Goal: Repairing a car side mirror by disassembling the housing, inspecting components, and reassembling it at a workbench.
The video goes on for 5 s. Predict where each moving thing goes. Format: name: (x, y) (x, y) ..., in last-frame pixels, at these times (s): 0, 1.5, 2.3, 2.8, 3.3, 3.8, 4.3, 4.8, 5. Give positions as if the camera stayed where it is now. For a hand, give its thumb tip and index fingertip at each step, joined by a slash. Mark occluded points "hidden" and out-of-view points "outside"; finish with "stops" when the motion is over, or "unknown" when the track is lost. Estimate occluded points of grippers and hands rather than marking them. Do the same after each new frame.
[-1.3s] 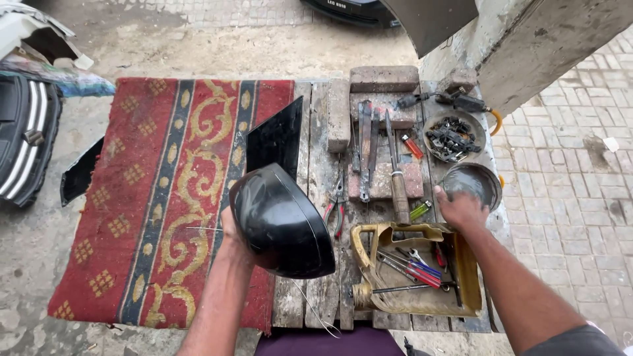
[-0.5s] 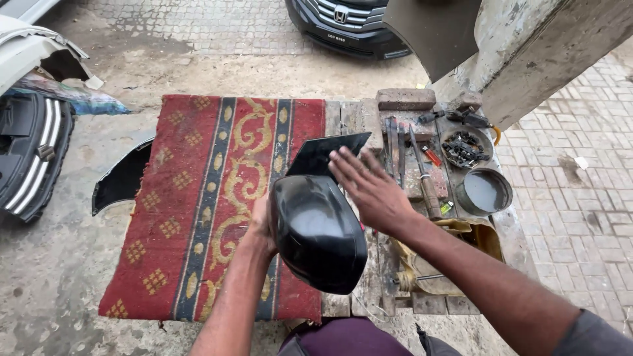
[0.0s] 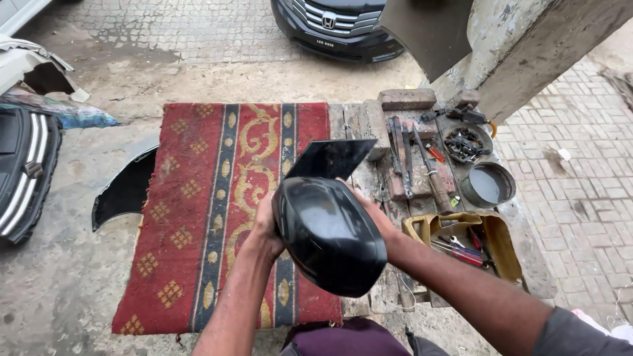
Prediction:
black car side mirror: (327, 224) (306, 226) (354, 253) (354, 256) (346, 236) (343, 237) (350, 238) (355, 239) (357, 237)
left hand: (273, 218)/(277, 224) (308, 196)/(310, 206) (318, 200)/(321, 210) (326, 197)/(328, 206) (299, 205)/(302, 212) (312, 195)/(316, 203) stops
right hand: (346, 218)/(331, 193) (390, 202)/(346, 175) (395, 184)/(374, 144) (352, 213)/(329, 190) (407, 185)/(406, 142) (417, 194)/(431, 159) (417, 153)/(415, 155) (425, 157)/(420, 157) (426, 155)/(422, 152)

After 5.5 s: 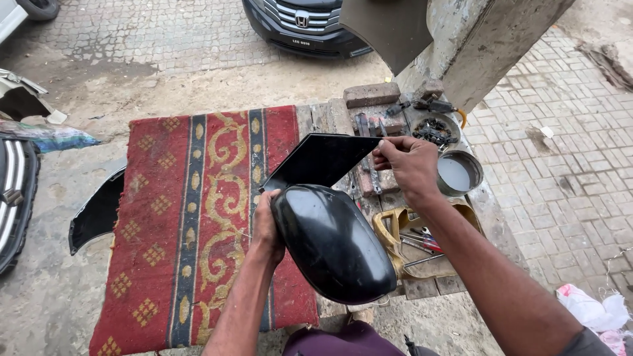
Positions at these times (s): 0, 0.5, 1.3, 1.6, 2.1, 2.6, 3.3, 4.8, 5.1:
black car side mirror: (330, 232) (339, 229) (337, 232) (339, 231) (337, 235) (337, 237) (337, 236) (332, 245) (331, 245)
left hand: (280, 190)/(287, 198) (286, 188)/(296, 198) (289, 197)/(298, 203) (291, 199)/(298, 205) (290, 197)/(293, 206) (290, 199)/(296, 206) (287, 202)/(293, 210) stops
right hand: (379, 142)/(380, 142) (389, 139)/(389, 138) (375, 133)/(378, 133) (376, 133)/(377, 132) (389, 123)/(384, 128) (382, 128)/(382, 127) (381, 131)/(382, 131) (369, 166)/(366, 148) (371, 164)/(369, 150)

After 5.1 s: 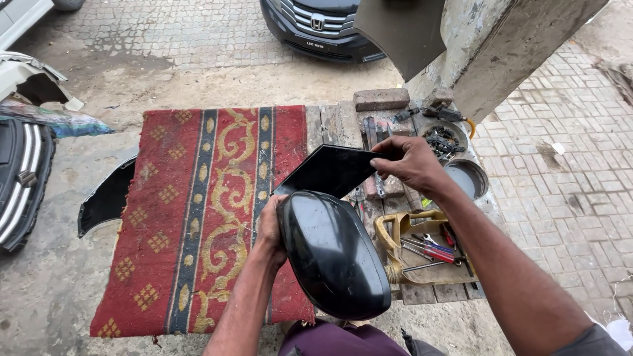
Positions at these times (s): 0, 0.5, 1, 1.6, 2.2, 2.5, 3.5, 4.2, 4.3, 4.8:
black car side mirror: (331, 242) (330, 241) (336, 238) (324, 233) (334, 237) (335, 231) (337, 216) (343, 225) (343, 226) (335, 229)
left hand: (289, 199)/(294, 207) (289, 198)/(294, 205) (287, 199)/(294, 207) (286, 196)/(289, 208) (291, 191)/(292, 205) (285, 194)/(287, 207) (291, 179)/(293, 177) (300, 189)/(307, 185) (304, 189)/(312, 186) (294, 193)/(302, 188)
right hand: (376, 165)/(375, 152) (383, 163)/(375, 145) (381, 186)/(348, 151) (400, 155)/(407, 115) (324, 213)/(301, 189) (386, 170)/(370, 125) (337, 222)/(331, 203) (396, 213)/(356, 198) (395, 229)/(356, 200) (373, 232)/(352, 204)

